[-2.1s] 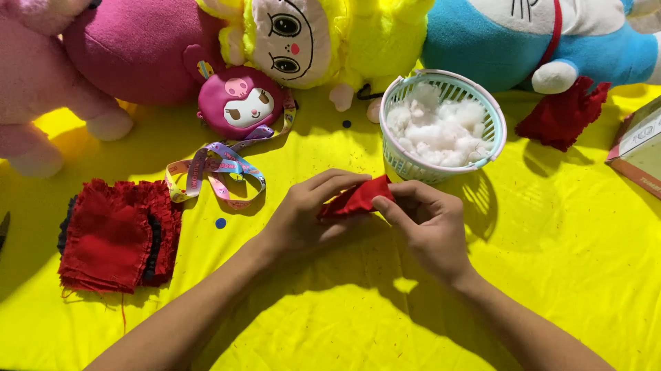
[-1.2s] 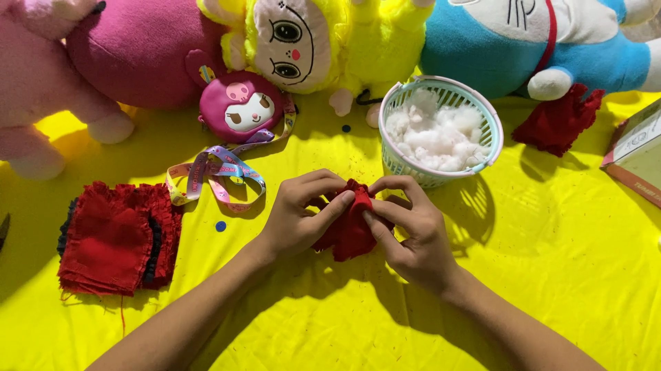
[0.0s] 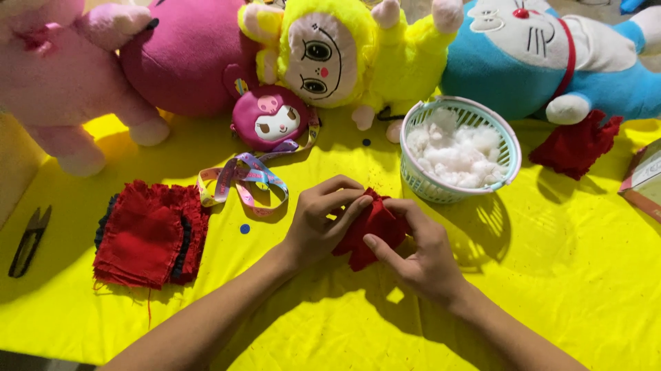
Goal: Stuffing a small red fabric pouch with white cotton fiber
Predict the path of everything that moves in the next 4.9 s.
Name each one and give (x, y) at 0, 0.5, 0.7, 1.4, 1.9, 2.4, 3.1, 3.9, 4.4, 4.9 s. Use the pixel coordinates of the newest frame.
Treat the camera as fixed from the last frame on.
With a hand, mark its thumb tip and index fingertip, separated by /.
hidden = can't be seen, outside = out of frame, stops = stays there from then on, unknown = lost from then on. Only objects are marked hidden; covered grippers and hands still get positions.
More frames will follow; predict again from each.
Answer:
red fabric pouch: (372, 229) (375, 216) (385, 215) (391, 208) (385, 207) (383, 211) (387, 206) (381, 205) (381, 219) (380, 226)
left hand: (366, 195)/(373, 197) (374, 187)/(379, 188) (386, 184)/(385, 185) (388, 192)/(390, 184) (385, 185)/(392, 185) (369, 181)/(386, 198) (371, 177)/(389, 201) (382, 191)/(385, 188) (385, 203)/(389, 198) (382, 198)/(393, 181)
right hand: (369, 238)/(377, 209) (366, 232)/(374, 199) (375, 225)/(379, 197) (383, 212)/(389, 191) (380, 201)/(377, 196) (374, 219)/(375, 203) (373, 225)/(390, 183) (416, 195)/(432, 165) (433, 178)/(438, 170) (406, 210)/(412, 208)

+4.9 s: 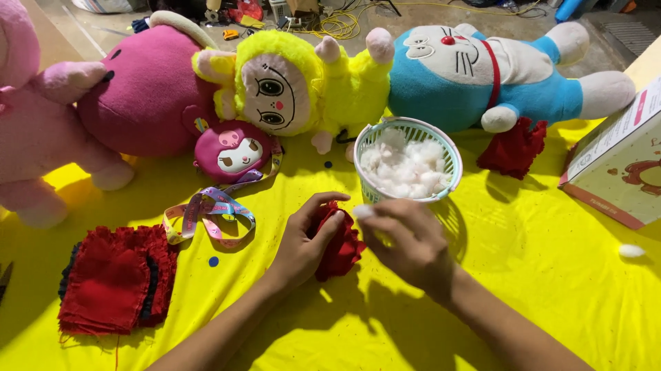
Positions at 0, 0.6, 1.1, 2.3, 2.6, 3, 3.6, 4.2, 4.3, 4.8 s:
small white cotton tuft: (362, 212) (346, 212) (347, 213) hidden hidden hidden hidden hidden hidden hidden
left hand: (337, 216)/(347, 199) (342, 212)/(346, 205) (347, 218)/(349, 208) (344, 218)/(346, 200) (331, 211)/(339, 196) (333, 212)/(343, 197) (323, 207)/(336, 194) (333, 215)/(338, 209) stops
right hand: (359, 225)/(364, 222) (356, 216)/(349, 208) (356, 220)/(347, 209) (411, 179)/(399, 159) (389, 192)/(391, 176) (410, 187)/(390, 170) (392, 220)/(379, 216) (341, 247)/(342, 224) (337, 240)/(345, 226) (379, 231)/(353, 212)

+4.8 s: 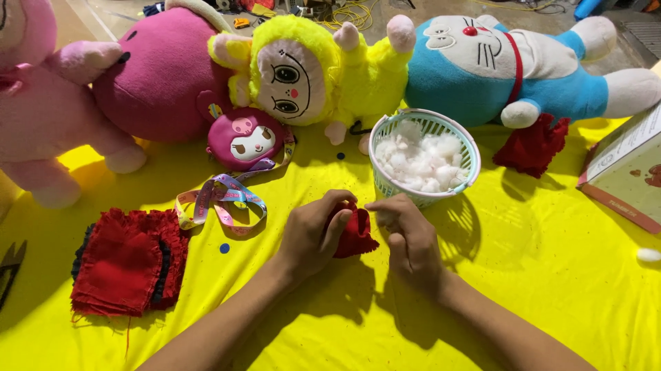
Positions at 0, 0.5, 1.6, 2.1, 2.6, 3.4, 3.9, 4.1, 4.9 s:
red fabric pouch: (353, 230) (352, 231) (350, 228) (351, 221) (352, 208) (352, 217) (355, 215) (351, 200) (356, 218)
left hand: (349, 209)/(353, 201) (340, 206)/(355, 210) (341, 202)/(352, 209) (334, 196)/(351, 201) (345, 208)/(356, 195) (344, 205)/(354, 213) (343, 194)/(357, 187) (349, 201)/(341, 166) (351, 208)/(355, 205)
right hand: (395, 222)/(369, 203) (380, 227)/(360, 202) (349, 239)/(348, 228) (346, 238)/(360, 208) (356, 230)/(364, 199) (349, 240)/(359, 223) (357, 228)/(358, 212) (357, 240)/(361, 212) (345, 244)/(353, 210)

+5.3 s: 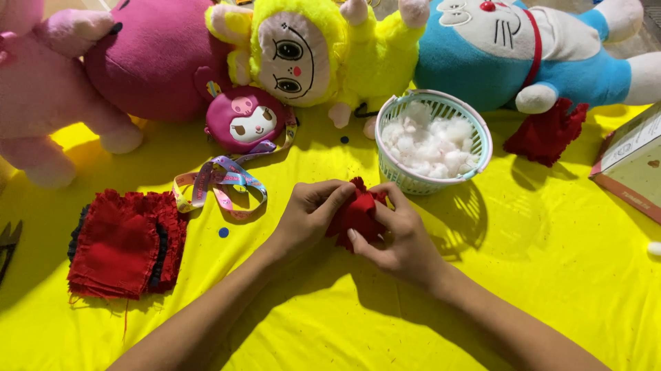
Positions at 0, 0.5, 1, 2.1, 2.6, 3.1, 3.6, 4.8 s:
red fabric pouch: (356, 214) (358, 211) (362, 194) (349, 204) (352, 202) (357, 199) (352, 205) (352, 203)
small white cotton tuft: hidden hidden hidden (389, 184) (393, 192) (395, 194) (373, 206) hidden
left hand: (348, 187)/(362, 195) (348, 181)/(362, 189) (361, 191)/(359, 171) (347, 180)/(351, 179) (343, 182)/(352, 182) (370, 233)/(368, 164) (362, 217)/(361, 185) (369, 228)/(360, 176)
right hand: (347, 235)/(351, 211) (347, 227)/(354, 211) (360, 218)/(381, 184) (381, 200)/(388, 183) (387, 200)/(375, 190) (372, 205)/(376, 199) (384, 204)/(372, 192) (359, 220)/(371, 195)

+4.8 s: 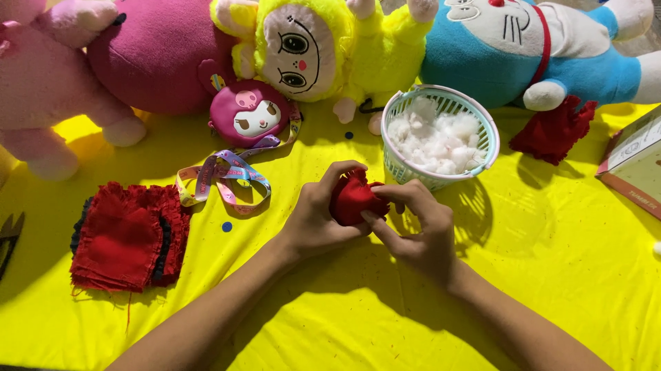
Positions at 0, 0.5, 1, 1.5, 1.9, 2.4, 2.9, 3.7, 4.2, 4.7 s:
red fabric pouch: (356, 199) (357, 202) (358, 209) (354, 218) (351, 217) (356, 193) (355, 190) stops
left hand: (373, 224)/(365, 171) (370, 227)/(368, 173) (352, 186)/(363, 202) (352, 184)/(354, 212) (351, 180)/(350, 211) (367, 196)/(361, 179) (372, 212)/(372, 184) (362, 197)/(360, 191) (365, 201)/(362, 190) (361, 202)/(359, 185)
right hand: (364, 216)/(376, 190) (364, 217)/(367, 196) (370, 210)/(370, 196) (353, 230)/(348, 210) (353, 224)/(343, 212) (368, 204)/(375, 187) (371, 207)/(378, 189) (394, 183)/(400, 168) (402, 184)/(406, 156) (421, 179)/(404, 165)

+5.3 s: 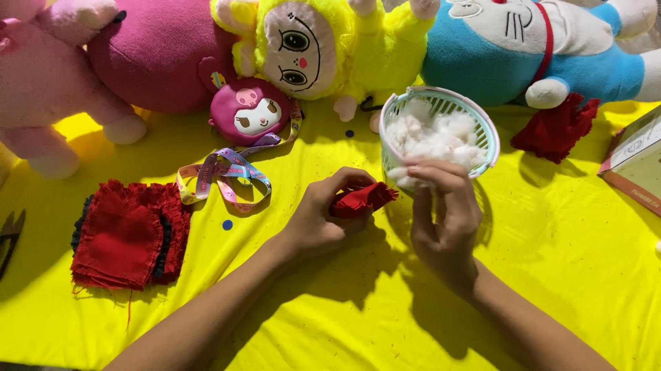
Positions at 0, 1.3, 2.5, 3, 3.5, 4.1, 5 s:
red fabric pouch: (362, 200) (339, 180) (357, 202) stops
small white cotton tuft: (401, 176) (373, 218) (373, 218) (374, 207) (374, 200) hidden hidden
left hand: (368, 212)/(373, 183) (347, 183)/(353, 166) (374, 212)/(379, 183) (368, 218)/(376, 183) stops
right hand: (420, 179)/(411, 170) (379, 207)/(392, 193) (379, 196)/(376, 188) (378, 214)/(374, 200) (371, 213)/(373, 196) (379, 208)/(377, 196) (364, 228)/(358, 205)

